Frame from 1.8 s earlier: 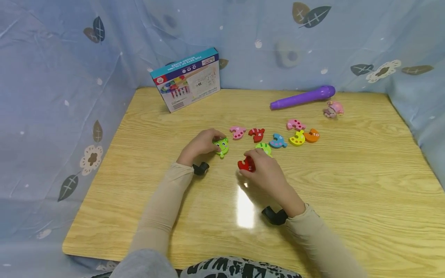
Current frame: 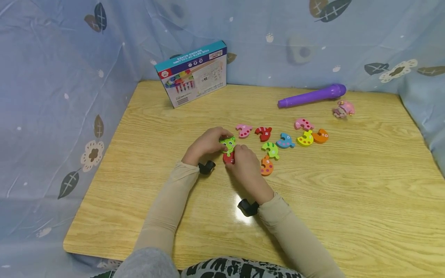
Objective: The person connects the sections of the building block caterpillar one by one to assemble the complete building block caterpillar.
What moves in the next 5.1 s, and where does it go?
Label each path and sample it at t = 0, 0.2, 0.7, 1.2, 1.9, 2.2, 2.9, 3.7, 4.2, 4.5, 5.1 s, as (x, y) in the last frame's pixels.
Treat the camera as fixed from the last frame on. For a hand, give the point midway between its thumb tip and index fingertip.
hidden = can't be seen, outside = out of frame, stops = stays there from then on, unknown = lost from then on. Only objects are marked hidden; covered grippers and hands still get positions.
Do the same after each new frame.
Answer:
orange spotted number 3 block: (267, 166) (267, 166) (267, 166) (265, 166) (262, 166) (250, 164) (240, 163) stops
pink spotted number 4 block: (244, 130) (244, 130) (244, 130) (244, 130) (244, 130) (244, 130) (244, 130) (244, 130) (243, 131) (242, 131) (246, 143)
right hand: (231, 160) (231, 160) (231, 162) (255, 159) (259, 166) (247, 163) (239, 163) (249, 147) (243, 130) (241, 133) (245, 143)

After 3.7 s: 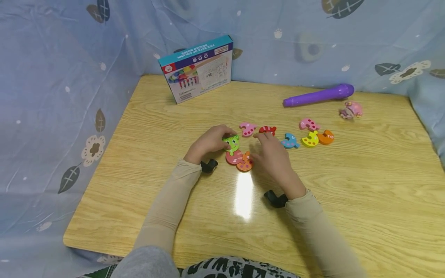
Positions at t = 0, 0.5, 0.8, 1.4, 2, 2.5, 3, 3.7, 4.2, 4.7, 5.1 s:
pink spotted number 4 block: (248, 129) (246, 129) (246, 130) (250, 142) (250, 153) stops
green striped block: (275, 151) (275, 151) hidden hidden hidden hidden (274, 148) (273, 150) (263, 146) (256, 143) (255, 143)
right hand: (253, 146) (248, 129) (245, 131) (249, 143) (248, 153) (250, 155) (274, 147) (273, 152) (263, 148) (256, 145) (256, 145)

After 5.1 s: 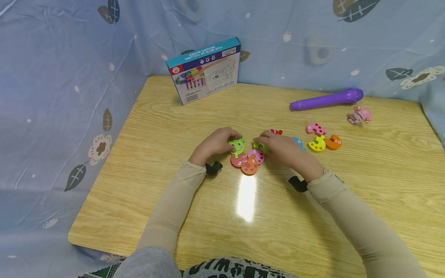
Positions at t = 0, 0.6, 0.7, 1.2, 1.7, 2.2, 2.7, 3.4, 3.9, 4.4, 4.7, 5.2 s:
blue caterpillar block: (299, 143) (299, 143) (299, 143) (299, 143) (299, 143) (299, 143) (299, 143) (294, 146) (281, 154) (276, 154) stops
right hand: (262, 148) (262, 147) (262, 147) (261, 149) (262, 151) (277, 139) (299, 137) (292, 147) (278, 153) (274, 152) stops

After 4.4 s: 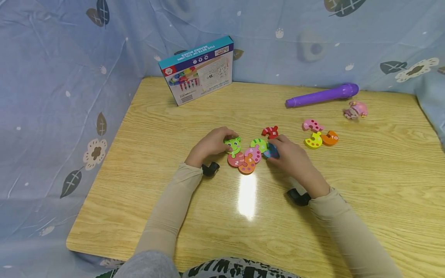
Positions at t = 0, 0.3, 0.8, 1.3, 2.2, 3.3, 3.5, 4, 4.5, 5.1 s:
yellow spotted block: (314, 141) (314, 141) (314, 141) (310, 141) (307, 142) (281, 159) stops
right hand: (270, 151) (269, 151) (269, 153) (307, 139) (306, 143) (279, 160) (279, 160) (285, 148) (275, 135) (273, 136)

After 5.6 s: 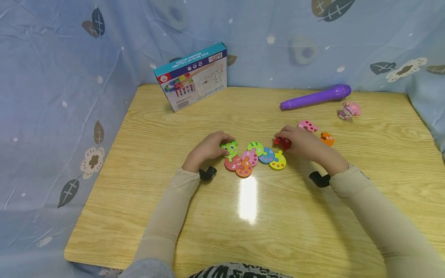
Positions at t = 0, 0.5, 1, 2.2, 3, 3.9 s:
pink spotted number 9 block: (307, 126) (307, 126) (307, 126) (304, 127) (292, 137) hidden
right hand: (281, 145) (283, 152) (282, 154) (305, 127) (291, 137) unknown

